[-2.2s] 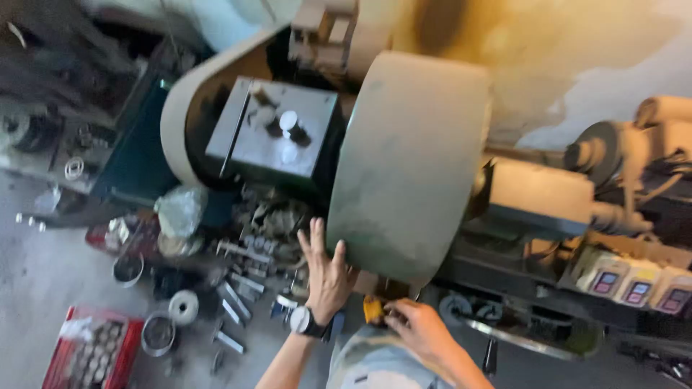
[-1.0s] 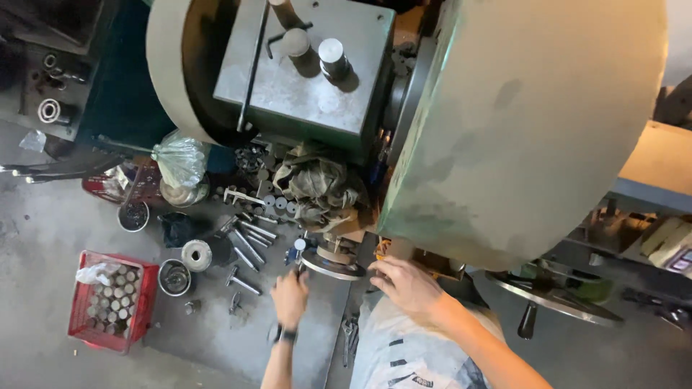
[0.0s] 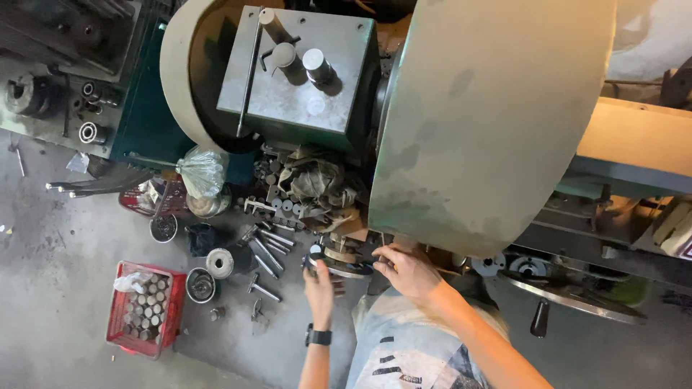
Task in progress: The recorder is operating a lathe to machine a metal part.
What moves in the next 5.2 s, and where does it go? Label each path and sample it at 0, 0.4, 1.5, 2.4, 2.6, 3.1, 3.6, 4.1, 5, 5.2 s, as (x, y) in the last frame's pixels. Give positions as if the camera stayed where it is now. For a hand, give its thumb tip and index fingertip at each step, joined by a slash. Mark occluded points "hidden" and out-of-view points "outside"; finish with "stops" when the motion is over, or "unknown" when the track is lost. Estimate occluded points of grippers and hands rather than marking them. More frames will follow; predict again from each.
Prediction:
small steel handwheel: (339, 268) (342, 265) (331, 268) (331, 268) (331, 268) (331, 268) (331, 268) (331, 268) (316, 270) (314, 267)
left hand: (320, 263)/(311, 262) (330, 254)/(322, 255) (452, 282)/(452, 271) (655, 218)/(655, 186) (658, 218)/(656, 184) (664, 219)/(655, 188) (674, 219)/(672, 188) (603, 320)/(603, 304) (292, 270)/(307, 273) (298, 260)/(310, 265)
right hand: (376, 266)/(378, 255) (378, 266)/(379, 253) (555, 271)/(556, 276) outside outside outside outside outside (480, 312)/(476, 297) (454, 312)/(451, 291)

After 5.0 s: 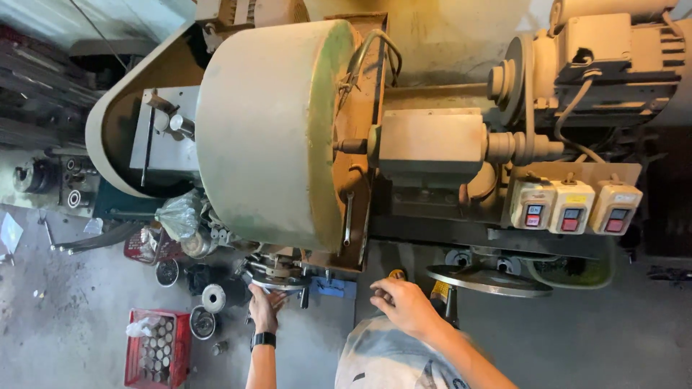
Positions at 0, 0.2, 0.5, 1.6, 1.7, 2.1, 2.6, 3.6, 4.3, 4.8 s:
small steel handwheel: (276, 283) (276, 281) (280, 279) (285, 281) (285, 279) (283, 279) (284, 279) (282, 286) (285, 298) (285, 298)
left hand: (251, 284)/(270, 286) (258, 276)/(274, 280) (269, 271)/(272, 272) (272, 270)/(269, 280) (273, 270)/(273, 278) (270, 267)/(275, 278) (269, 266)/(273, 277) (274, 293)/(264, 283) (468, 222)/(471, 183) (462, 205)/(454, 163)
right hand: (373, 300)/(374, 288) (354, 302)/(354, 285) (328, 303)/(323, 267) (334, 309)/(326, 274) (334, 309)/(326, 274) (334, 308)/(326, 273) (333, 308)/(326, 273) (424, 299)/(444, 271) (520, 312)/(557, 296) (435, 292)/(436, 305)

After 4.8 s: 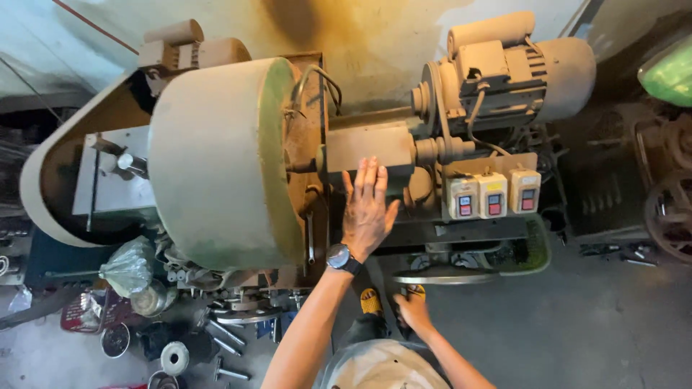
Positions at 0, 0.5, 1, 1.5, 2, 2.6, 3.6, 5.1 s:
right hand: (396, 296)/(399, 308) (448, 300)/(450, 304) (409, 302)/(409, 308) (394, 302)/(395, 308) (465, 298)/(470, 305) (398, 299)/(401, 307) (386, 297)/(389, 308) (471, 296)/(473, 303)

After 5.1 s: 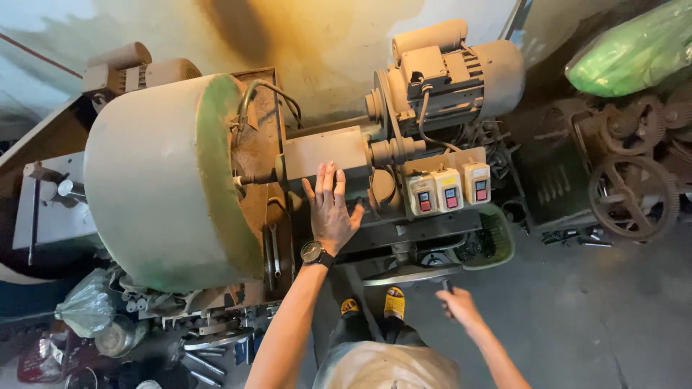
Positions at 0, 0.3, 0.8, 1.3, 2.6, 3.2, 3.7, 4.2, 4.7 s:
left hand: (359, 205)/(339, 172) (359, 204)/(339, 171) (352, 207)/(330, 174) (358, 199)/(340, 164) (363, 197)/(349, 161) (353, 201)/(340, 167) (371, 197)/(356, 161) (353, 205)/(339, 171) (370, 200)/(354, 166)
right hand: (439, 293)/(442, 299) (429, 298)/(433, 305) (360, 303)/(362, 314) (446, 283)/(451, 287) (450, 283)/(456, 286) (367, 298)/(370, 311) (462, 282)/(466, 290) (367, 300)/(371, 312) (453, 289)/(456, 296)

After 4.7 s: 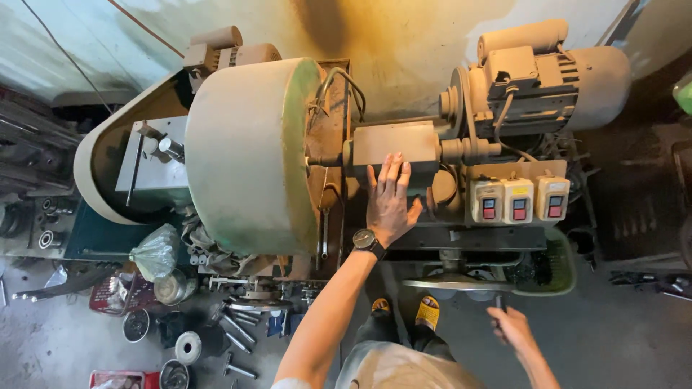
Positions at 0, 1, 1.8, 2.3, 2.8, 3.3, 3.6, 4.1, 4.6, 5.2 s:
green curved chuck guard: (252, 158) (252, 158) (252, 158) (252, 158) (252, 158) (252, 158) (252, 158) (252, 158) (249, 168) (242, 37)
large handwheel with black crank: (458, 284) (447, 283) (468, 280) (468, 280) (445, 295) (436, 297) (452, 293) (448, 295) (437, 291) (437, 291)
left hand: (416, 201)/(406, 164) (399, 200)/(389, 164) (485, 242)/(492, 210) (493, 251)/(496, 214) (440, 266)/(442, 245) (434, 283)/(434, 268) (463, 288)/(467, 269) (363, 298)/(361, 282) (254, 256)/(220, 242) outside
right hand: (490, 309)/(492, 318) (438, 310)/(439, 316) (506, 247)/(522, 211) (512, 247)/(525, 212) (490, 313)/(510, 304) (402, 311)/(411, 304) (484, 313)/(480, 322) (414, 327)/(413, 330) (406, 322)/(407, 301) (292, 303)/(296, 284)

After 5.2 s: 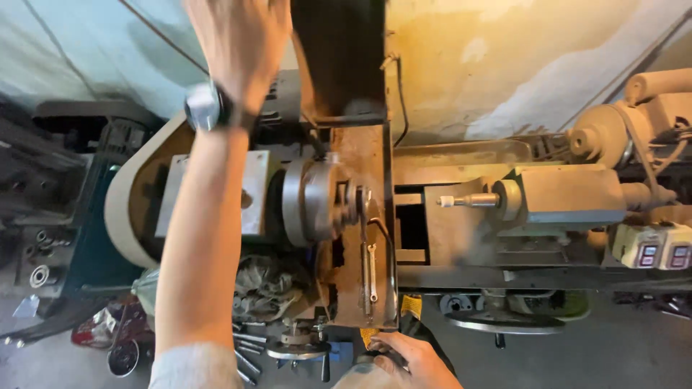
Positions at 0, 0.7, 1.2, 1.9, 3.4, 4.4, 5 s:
green curved chuck guard: (341, 59) (349, 65) (348, 87) stops
shiny steel plug gauge: hidden hidden (230, 195) (341, 302) (371, 208) (367, 218) (367, 220)
left hand: (289, 12)/outside (295, 66)/(283, 45) (235, 326)/(257, 342) (343, 323)/(336, 291) (289, 189)/(292, 187) (297, 199)/(295, 184) (296, 201)/(294, 187)
right hand: (376, 362)/(376, 338) (404, 317)/(404, 311) (233, 209)/(232, 179) (345, 308)/(345, 293) (369, 220)/(371, 204) (367, 171)/(343, 190) (370, 167)/(346, 189)

